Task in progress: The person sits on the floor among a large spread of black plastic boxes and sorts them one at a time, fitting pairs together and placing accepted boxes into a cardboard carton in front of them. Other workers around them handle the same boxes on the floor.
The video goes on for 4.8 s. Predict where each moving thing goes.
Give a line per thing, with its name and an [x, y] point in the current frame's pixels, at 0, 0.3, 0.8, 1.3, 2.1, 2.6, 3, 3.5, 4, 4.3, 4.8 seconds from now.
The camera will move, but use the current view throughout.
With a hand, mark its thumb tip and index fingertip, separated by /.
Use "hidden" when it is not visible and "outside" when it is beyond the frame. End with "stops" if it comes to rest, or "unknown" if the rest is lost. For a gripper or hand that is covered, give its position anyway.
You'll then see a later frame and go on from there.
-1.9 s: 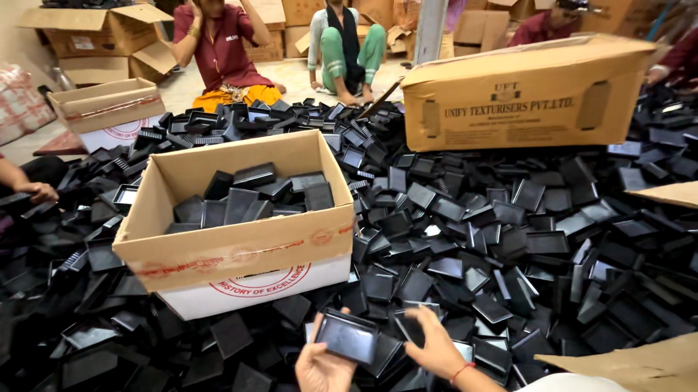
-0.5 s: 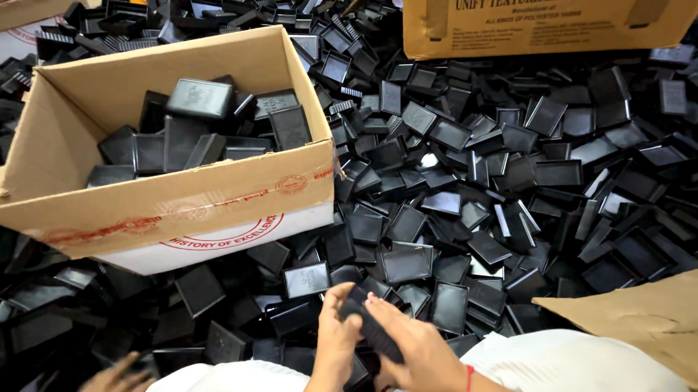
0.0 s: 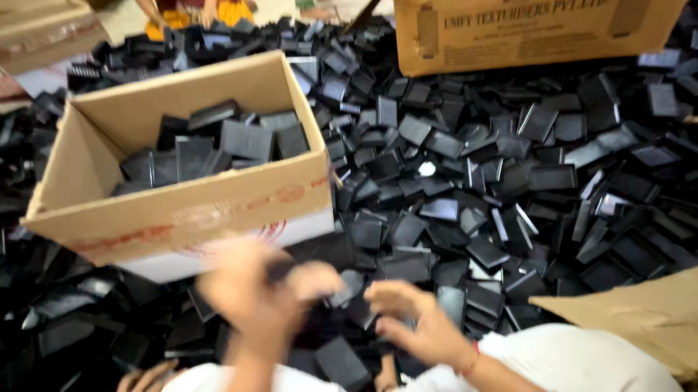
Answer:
black plastic box half: [281, 272] [204, 159] hidden hidden hidden hidden hidden hidden hidden hidden hidden
black plastic box half: [281, 268] [202, 155] [204, 171] [204, 171] [204, 171] [204, 171] [204, 171] hidden hidden hidden hidden
black plastic box half: hidden hidden hidden [334, 301] [372, 306] [362, 312] [299, 246] hidden hidden hidden hidden
black plastic box half: hidden hidden hidden [370, 304] [386, 296] [369, 310] [305, 243] [198, 153] stops
left hand: [335, 278]/[278, 263] [271, 186]/[235, 181] [318, 311]/[294, 296] [330, 309]/[326, 291] [379, 317]/[359, 270] [362, 305]/[347, 282] [332, 256]/[265, 231] [289, 263]/[279, 268] [318, 321]/[310, 303] [334, 292]/[328, 281] [372, 325]/[374, 282]
right hand: [385, 327]/[378, 297] [394, 285]/[395, 265] [378, 324]/[358, 295] [370, 321]/[366, 284] [393, 320]/[378, 283] [381, 343]/[375, 299] [375, 339]/[368, 309] outside/[353, 356] [384, 350]/[370, 326] [403, 287]/[405, 262] [383, 297]/[386, 272]

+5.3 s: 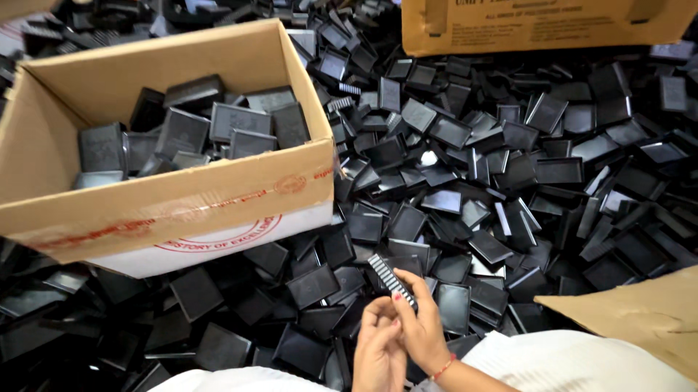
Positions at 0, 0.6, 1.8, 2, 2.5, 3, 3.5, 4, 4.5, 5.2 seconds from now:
black plastic box half with ribbed edge: [390, 282] [407, 269] [391, 270] [371, 294] [367, 299] [311, 256] [184, 136] stops
black plastic box half: hidden [391, 309] [367, 305] [360, 307] [361, 305] [309, 268] hidden hidden hidden hidden
black plastic box half: hidden hidden hidden hidden hidden hidden hidden [397, 279] [380, 294] [461, 224]
left hand: [394, 321]/[387, 299] [387, 311]/[374, 307] [366, 314]/[356, 272] [359, 305]/[356, 274] [358, 300]/[359, 287] [331, 279]/[283, 263] [306, 253]/[301, 247] [343, 239]/[322, 240] [355, 296]/[338, 257] [382, 282]/[352, 260]
right hand: [399, 295]/[397, 272] [423, 265]/[414, 256] [400, 291]/[390, 260] [388, 312]/[372, 278] [379, 326]/[368, 284] [381, 305]/[374, 265] [386, 290]/[389, 266] [381, 331]/[383, 312] [404, 278]/[400, 277] [479, 248]/[450, 223]

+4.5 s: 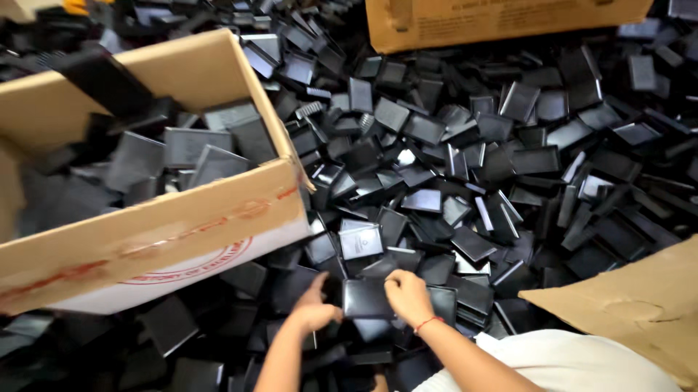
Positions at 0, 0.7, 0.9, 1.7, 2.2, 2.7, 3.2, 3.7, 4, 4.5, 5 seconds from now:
black plastic box half: [368, 298] [437, 226] [434, 220] [367, 295] [367, 302] [360, 306] [349, 326] [120, 156] hidden hidden hidden
black plastic box half with embossed lettering: hidden hidden [357, 276] [349, 296] [354, 310] [351, 314] [348, 317] [124, 146] [102, 202] stops
black plastic box half: hidden hidden hidden hidden hidden hidden hidden hidden [346, 305] [345, 288] [309, 326]
black plastic box half: hidden hidden hidden hidden hidden hidden hidden hidden hidden [386, 301] [376, 278]
left hand: [342, 303]/[323, 265] [368, 287]/[337, 267] [363, 297]/[354, 282] [365, 306]/[338, 268] [360, 324]/[339, 267] [347, 324]/[331, 271] [343, 312]/[339, 304] [185, 185]/[154, 168] [344, 289]/[322, 276] [337, 285]/[345, 265] [295, 329]/[293, 293]
right hand: [391, 280]/[387, 279] [457, 249]/[427, 225] [474, 222]/[423, 210] [380, 303]/[360, 272] [380, 314]/[360, 281] [372, 328]/[353, 294] [363, 348]/[356, 325] [375, 291]/[374, 265] [382, 317]/[382, 290] [382, 334]/[379, 292] [382, 306]/[367, 281]

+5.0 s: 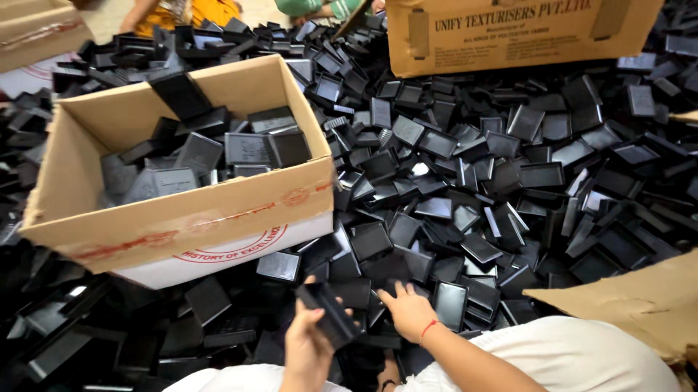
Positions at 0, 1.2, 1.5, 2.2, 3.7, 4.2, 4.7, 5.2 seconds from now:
black plastic box half: [328, 314] [365, 319] [366, 322] hidden hidden hidden hidden hidden
black plastic box half: [390, 274] [374, 305] [371, 307] [245, 167] stops
black plastic box half: hidden hidden hidden hidden [372, 295] [370, 301] [373, 293] [365, 312]
black plastic box half: hidden [388, 275] [388, 275] [388, 275] [407, 272] [385, 287] [382, 278] [371, 302]
left hand: [316, 315]/[314, 285] [369, 327]/[357, 290] [371, 315]/[353, 308] [306, 253]/[296, 250] [356, 299]/[359, 269] [375, 311]/[357, 270] [380, 314]/[360, 270] [361, 293]/[352, 296]
right hand: [394, 307]/[380, 284] [380, 352]/[371, 294] [377, 344]/[365, 319] [408, 292]/[408, 273] [410, 264]/[391, 260] [394, 297]/[379, 274] [395, 303]/[383, 277] [378, 328]/[370, 313]

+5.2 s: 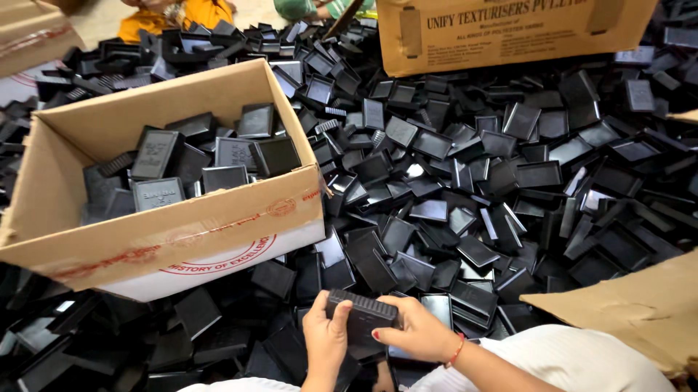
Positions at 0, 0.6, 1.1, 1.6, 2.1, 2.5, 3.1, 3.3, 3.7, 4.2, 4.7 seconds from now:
black plastic box half: [362, 311] [190, 173] stops
black plastic box half: hidden hidden hidden hidden [361, 313] [337, 311] [375, 312] [376, 314] [382, 320] [368, 325] [340, 293]
left hand: [354, 300]/[346, 303] [250, 245]/[241, 241] [279, 260]/[231, 269] [362, 324]/[330, 284] [351, 308]/[357, 290] [330, 311]/[329, 288] [363, 328]/[353, 283] [369, 331]/[357, 283] [373, 331]/[357, 282] [362, 329]/[348, 292] [357, 300]/[314, 298]
right hand: [372, 335]/[363, 320] [385, 300]/[385, 279] [387, 355]/[382, 304] [383, 361]/[376, 322] [390, 330]/[383, 308] [361, 307]/[360, 279] [396, 309]/[386, 280] [382, 335]/[374, 299] [393, 326]/[378, 292] [381, 348]/[366, 304] [373, 333]/[367, 311]

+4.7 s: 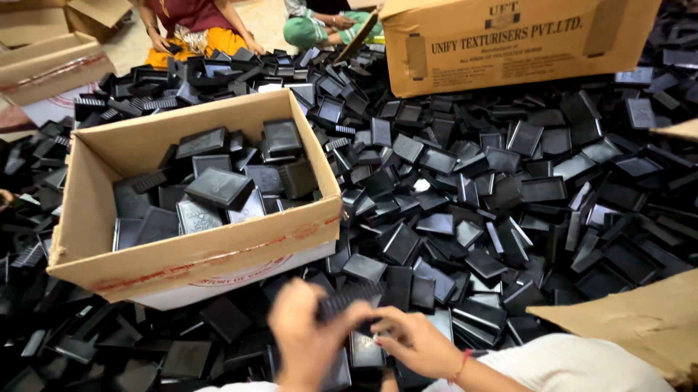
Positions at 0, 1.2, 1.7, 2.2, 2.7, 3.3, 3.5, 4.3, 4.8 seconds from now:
black plastic box half: [349, 302] [234, 187] [234, 187] [234, 187] [234, 187] [234, 187] [234, 187] [234, 187] hidden
black plastic box half: hidden [388, 337] [393, 304] [390, 293] [406, 268] [426, 277] [422, 280] [378, 307] [383, 305]
black plastic box half: hidden hidden hidden hidden [364, 315] [380, 326] [382, 326] [366, 312] [360, 327]
left hand: [365, 307]/[324, 304] [376, 370]/[371, 338] [324, 318]/[304, 280] [343, 368]/[351, 311] [362, 324]/[351, 284] [348, 311]/[302, 283] [393, 338]/[372, 322] [355, 302]/[352, 280] [370, 335]/[345, 292]
right hand: [381, 344]/[375, 321] [393, 356]/[396, 335] [405, 309]/[405, 299] [394, 306]/[388, 291] [414, 293]/[403, 267] [432, 280]/[424, 264] [435, 284]/[422, 269] [391, 305]/[380, 296] [394, 326]/[383, 293]

